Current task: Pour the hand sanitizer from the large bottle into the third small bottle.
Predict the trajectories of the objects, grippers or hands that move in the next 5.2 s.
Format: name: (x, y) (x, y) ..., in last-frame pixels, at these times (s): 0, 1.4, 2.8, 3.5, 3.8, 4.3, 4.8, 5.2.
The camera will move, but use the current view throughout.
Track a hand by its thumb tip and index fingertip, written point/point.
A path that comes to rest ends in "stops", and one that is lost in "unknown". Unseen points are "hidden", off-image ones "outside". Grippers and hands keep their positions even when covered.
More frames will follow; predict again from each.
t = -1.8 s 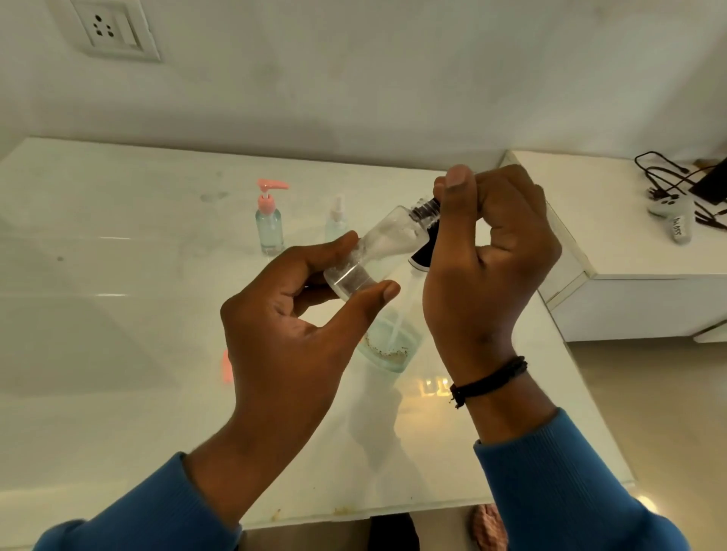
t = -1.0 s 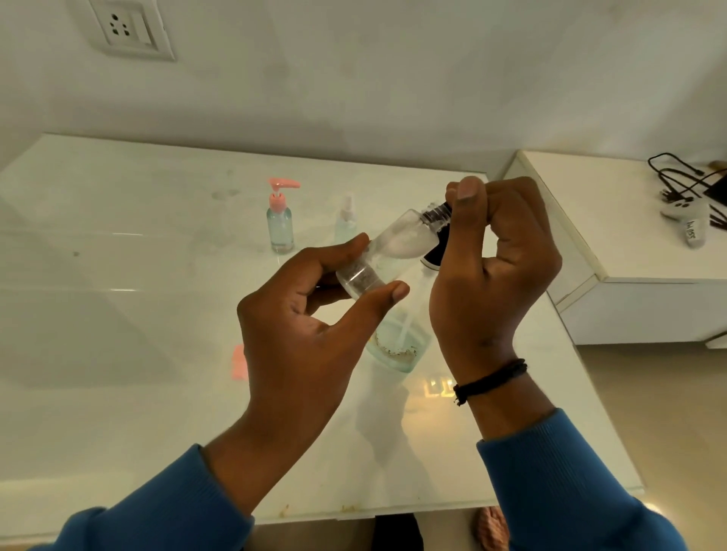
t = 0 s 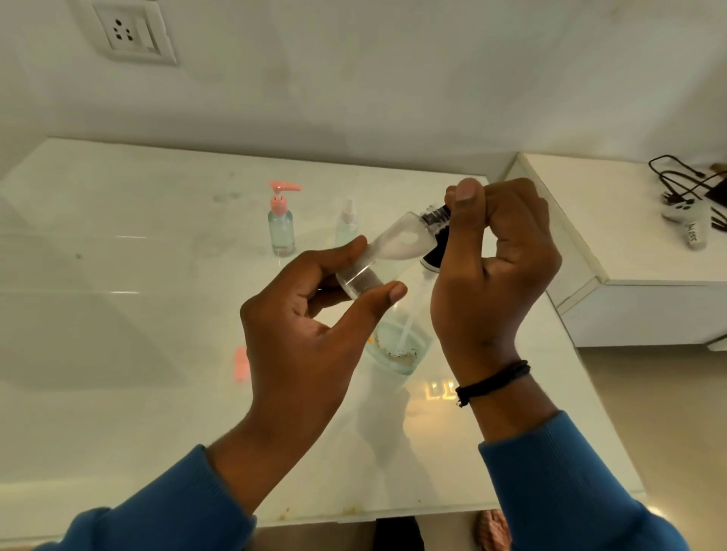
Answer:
small clear plastic bottle: (387, 253) (387, 253) (382, 255) (385, 253) (384, 250) (363, 247) (336, 233) (301, 234)
left hand: (399, 287)/(365, 241) (397, 286)/(364, 245) (393, 286)/(360, 245) (396, 283)/(363, 243) (395, 282)/(363, 246) (374, 282)/(340, 246) (352, 269)/(316, 238) (331, 256)/(293, 211)
right hand: (478, 189)/(453, 226) (484, 185)/(460, 227) (474, 191)/(451, 234) (479, 186)/(458, 231) (483, 181)/(459, 222) (457, 147)/(460, 174) (382, 162)/(383, 179) (296, 180)/(308, 179)

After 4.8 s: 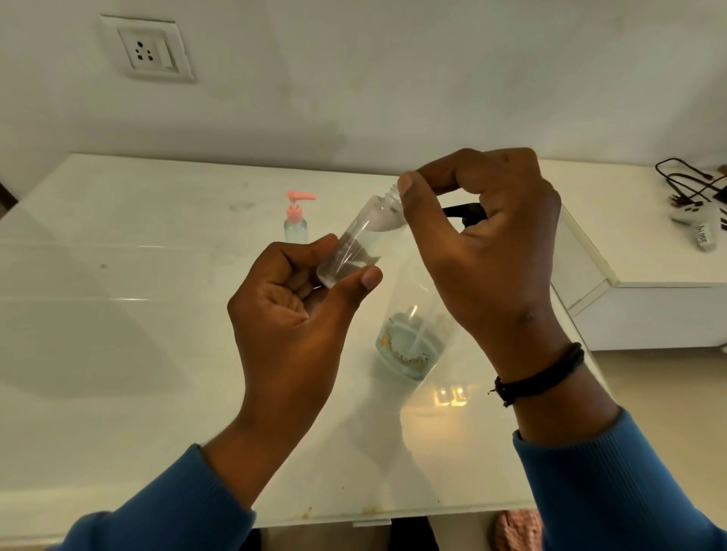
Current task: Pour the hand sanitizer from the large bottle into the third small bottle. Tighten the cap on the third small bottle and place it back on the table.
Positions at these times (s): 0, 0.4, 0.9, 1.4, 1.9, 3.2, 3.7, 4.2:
small clear plastic bottle: (360, 239) (326, 241) (247, 244) (248, 263) (245, 234) hidden hidden hidden
left hand: (374, 272)/(340, 244) (354, 261)/(316, 219) (279, 264)/(245, 223) (275, 281)/(247, 245) (277, 258)/(246, 210) unknown
right hand: (404, 172)/(404, 188) (324, 190)/(335, 189) (298, 274)/(277, 272) (272, 366)/(236, 352) (264, 326)/(249, 313) unknown

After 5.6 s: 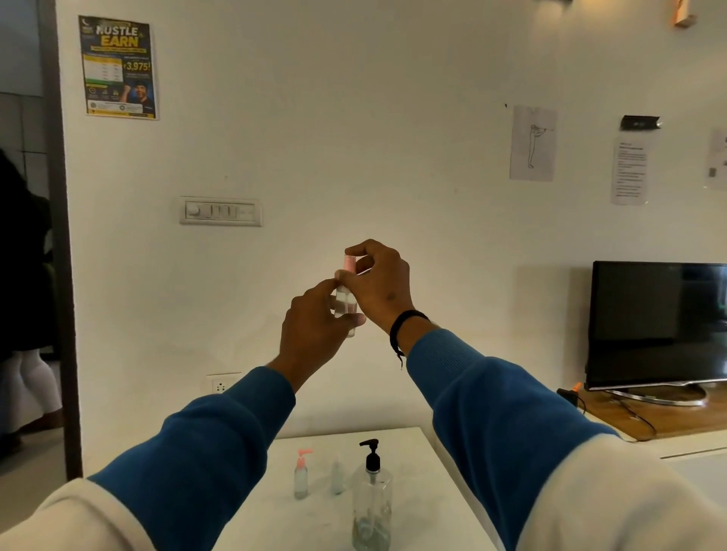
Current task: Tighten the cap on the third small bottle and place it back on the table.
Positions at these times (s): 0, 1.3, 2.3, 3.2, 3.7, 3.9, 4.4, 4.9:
small clear plastic bottle: (346, 307) (345, 309) (347, 314) (350, 313) (341, 317) (335, 321) (338, 323) (338, 329)
pink spray cap with tube: (350, 265) (347, 267) (350, 273) (351, 272) (337, 280) (331, 283) (339, 282) (334, 288)
left hand: (364, 308)/(344, 282) (361, 312)/(342, 285) (363, 315)/(348, 292) (359, 308)/(348, 300) (344, 314)/(338, 314) (346, 315)/(336, 306) (347, 312)/(340, 310) (346, 318)/(338, 315)
right hand: (339, 269)/(347, 252) (334, 272)/(344, 257) (336, 273)/(343, 262) (338, 278)/(348, 261) (328, 291)/(331, 272) (332, 295)/(326, 272) (336, 295)/(338, 276) (332, 296)/(330, 281)

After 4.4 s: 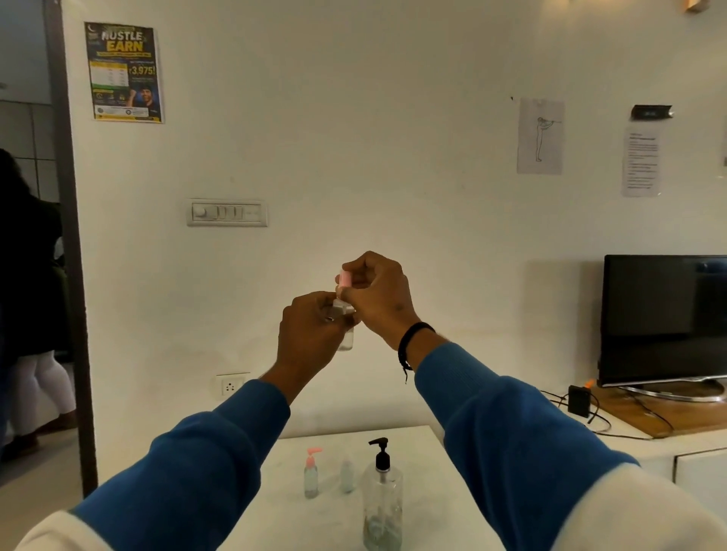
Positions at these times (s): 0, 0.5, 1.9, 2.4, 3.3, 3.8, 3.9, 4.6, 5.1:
small clear plastic bottle: (344, 322) (345, 328) (319, 416) (288, 483) (274, 479) stops
pink spray cap with tube: (344, 279) (340, 286) (318, 395) (287, 463) (274, 462) stops
left hand: (353, 310)/(346, 309) (353, 316)/(344, 313) (321, 411)/(317, 402) (289, 476)/(285, 469) (275, 475)/(270, 468) (272, 480)/(267, 472) (272, 485)/(264, 475) (301, 483)/(294, 476) (364, 485)/(354, 478)
right hand: (342, 293)/(343, 274) (338, 294)/(335, 279) (313, 399)/(320, 400) (286, 472)/(287, 475) (273, 469)/(273, 469) (272, 469)/(275, 466) (271, 470)/(281, 463) (301, 466)/(309, 458) (368, 466)/(367, 466)

